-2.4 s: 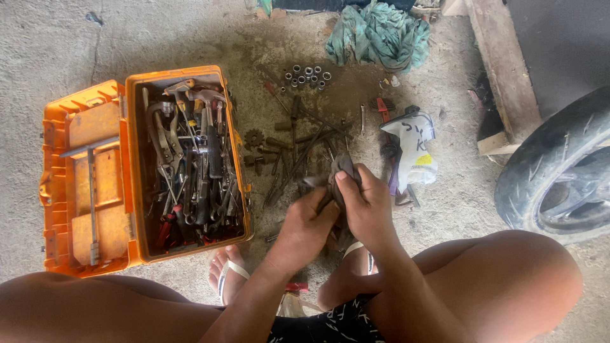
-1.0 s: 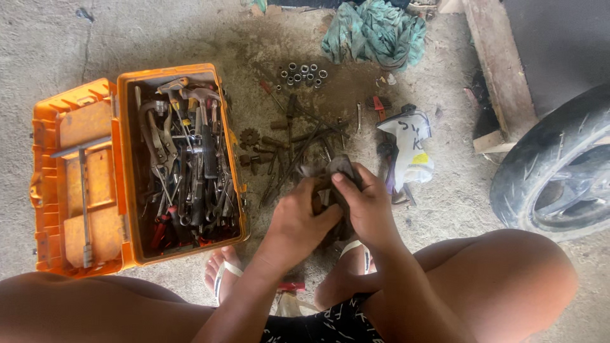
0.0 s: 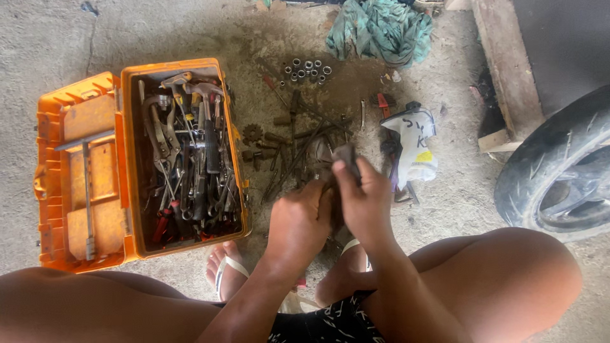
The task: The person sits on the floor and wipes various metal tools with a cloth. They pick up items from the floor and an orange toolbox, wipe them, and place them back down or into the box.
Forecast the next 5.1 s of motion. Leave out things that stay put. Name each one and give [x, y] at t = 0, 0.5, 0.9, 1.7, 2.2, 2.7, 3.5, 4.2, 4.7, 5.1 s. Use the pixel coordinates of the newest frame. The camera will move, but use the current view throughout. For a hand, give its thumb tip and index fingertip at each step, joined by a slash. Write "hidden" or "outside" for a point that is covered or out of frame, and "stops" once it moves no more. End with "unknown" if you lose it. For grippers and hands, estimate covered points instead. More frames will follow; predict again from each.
dirty brown cloth: [340, 171] [337, 170] [345, 173] [333, 182] [319, 189] [357, 175] [343, 174] [325, 182] [336, 165] [339, 180]
medium steel wrench: hidden hidden hidden [321, 165] [303, 160] [315, 161] [306, 162] [306, 163] [308, 169] [310, 174]
left hand: [328, 193]/[324, 193] [324, 202]/[322, 194] [330, 194]/[331, 194] [322, 182]/[327, 177] [299, 170]/[308, 183] [302, 170]/[312, 172] [298, 169]/[306, 161] [295, 173]/[310, 163] [333, 193]/[314, 162] [331, 218]/[312, 160]
right hand: [338, 166]/[335, 171] [331, 172]/[332, 167] [337, 174]/[340, 155] [342, 166]/[329, 168] [319, 188]/[316, 173] [374, 157]/[351, 158] [358, 168]/[344, 149] [329, 182]/[316, 171] [337, 171]/[329, 162] [329, 186]/[326, 173]

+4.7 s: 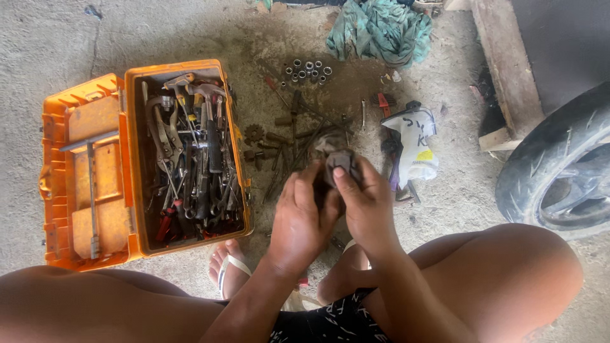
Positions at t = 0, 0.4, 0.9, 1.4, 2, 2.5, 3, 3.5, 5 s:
dirty brown cloth: [335, 164] [338, 179] [348, 179] [320, 196] [319, 214] [314, 202] [340, 189] [329, 198] [313, 207]
medium steel wrench: [308, 168] [310, 173] [313, 180] [306, 179] [229, 133] [293, 178] [254, 151] [306, 170] [206, 159]
left hand: [333, 192]/[313, 161] [330, 217]/[312, 159] [323, 202]/[298, 150] [303, 167]/[306, 180] [221, 125]/[238, 135] [299, 170]/[308, 160] [253, 145]/[277, 152] [303, 175]/[319, 176] [232, 161]/[212, 160]
right hand: [337, 170]/[328, 162] [328, 185]/[326, 172] [379, 150]/[345, 157] [317, 198]/[315, 183] [325, 199]/[321, 197] [310, 204]/[307, 197] [357, 180]/[338, 165] [341, 175]/[329, 177] [319, 179]/[314, 182]

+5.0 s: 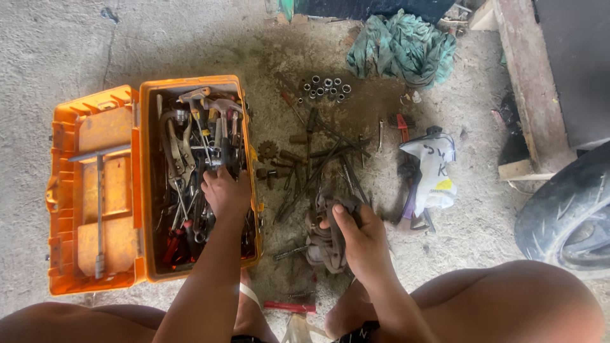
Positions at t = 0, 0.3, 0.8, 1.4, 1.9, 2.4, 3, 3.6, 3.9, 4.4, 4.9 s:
dirty brown cloth: [331, 236] [328, 228] [322, 219] [381, 211] [406, 232] [406, 224] [400, 222] [417, 210] [398, 202] [407, 209] [405, 206]
large open-ended wrench: hidden hidden hidden hidden hidden hidden hidden [370, 196] [380, 201] [380, 207] [393, 230]
left hand: [243, 175]/[222, 171] [237, 175]/[243, 161] [252, 161]/[243, 143] [354, 187]/[357, 181] [418, 195]/[435, 185] [341, 251]/[331, 244] [332, 250]/[327, 256] [368, 201]/[362, 199] [374, 227]/[384, 221] [368, 230]/[369, 223] [389, 248]/[389, 242]
right hand: [340, 208]/[332, 208] [337, 200]/[328, 201] [332, 206]/[315, 201] [404, 248]/[390, 214] [441, 221]/[411, 212] [430, 215]/[423, 200] [411, 220]/[405, 213] [427, 207]/[424, 205] [398, 215]/[421, 187] [427, 197]/[426, 181] [414, 195]/[404, 193]

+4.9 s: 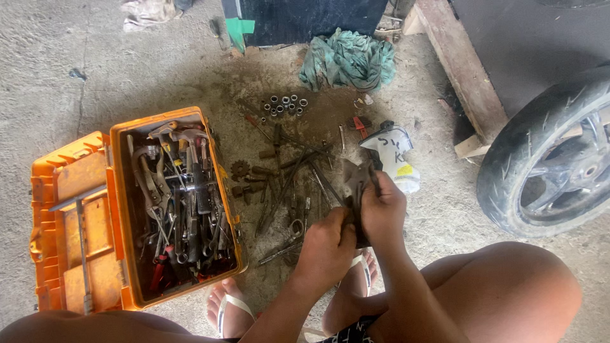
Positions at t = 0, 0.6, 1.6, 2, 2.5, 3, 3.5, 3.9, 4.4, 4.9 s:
dirty brown cloth: [359, 191] [353, 188] [360, 186] [359, 190] [354, 183] [362, 189] [361, 189] [352, 185] [352, 177] [363, 185]
left hand: [348, 228]/[348, 223] [342, 228]/[344, 225] [344, 219]/[344, 210] [343, 225]/[347, 221] [333, 212]/[330, 194] [339, 214]/[332, 204] [337, 221]/[330, 212] [331, 215]/[324, 204] [329, 219]/[321, 212] [340, 220]/[334, 214]
right hand: [364, 179]/[357, 180] [359, 193]/[359, 186] [363, 183]/[355, 175] [363, 177]/[351, 166] [350, 188]/[355, 177] [367, 174]/[355, 170] [357, 179]/[348, 179] [354, 184]/[346, 174] [350, 190]/[346, 177] [366, 168]/[358, 164]

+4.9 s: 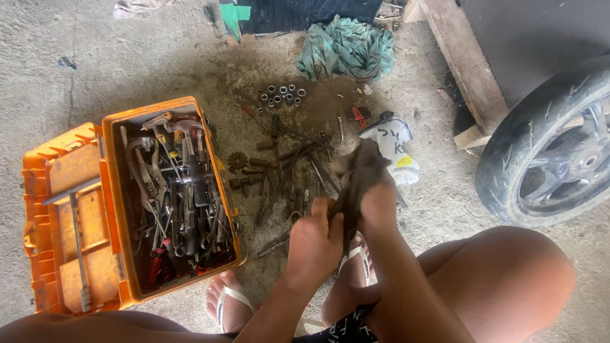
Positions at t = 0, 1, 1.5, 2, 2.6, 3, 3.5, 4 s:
dirty brown cloth: [359, 179] [322, 205] [315, 210] [316, 221] [301, 226] [323, 221] [332, 208] [327, 229]
large open-ended wrench: [337, 208] [307, 189] [301, 184] [297, 185] [268, 177] [278, 181] [275, 183] [234, 166]
left hand: [336, 215]/[330, 209] [306, 195]/[300, 191] [292, 180]/[298, 188] [300, 177]/[306, 181] [259, 162]/[266, 163] [270, 167]/[279, 172] [272, 168]/[282, 175] [236, 166]/[247, 167]
right hand: [362, 161]/[355, 157] [325, 191]/[320, 198] [306, 214]/[304, 218] [307, 208]/[305, 216] [311, 228]/[305, 210] [323, 200]/[313, 202] [337, 187]/[327, 190] [319, 198]/[306, 197]

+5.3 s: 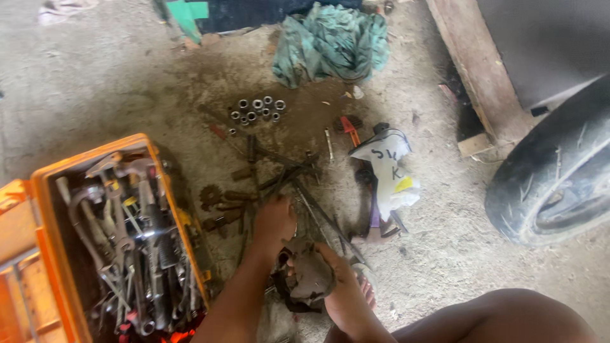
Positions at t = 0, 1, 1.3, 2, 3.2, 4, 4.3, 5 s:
dirty brown cloth: [305, 274] [350, 230] [350, 203] [302, 266] [306, 289] [298, 284] [284, 293] [288, 316]
small shiny wrench: [329, 145] [331, 179] [332, 194] [279, 321] [299, 299] [295, 313] [288, 294] [270, 271]
left hand: [290, 207]/[289, 199] [335, 161]/[324, 164] [317, 212]/[313, 226] [283, 324]/[279, 333] [295, 311]/[305, 336] [292, 317]/[297, 339] [296, 330]/outside [257, 306]/[265, 293]
right hand: [304, 268]/[297, 251] [357, 221]/[351, 205] [358, 193]/[360, 177] [310, 254]/[303, 251] [311, 279]/[289, 283] [316, 266]/[294, 270] [290, 297]/[275, 292] [288, 302]/[276, 306]

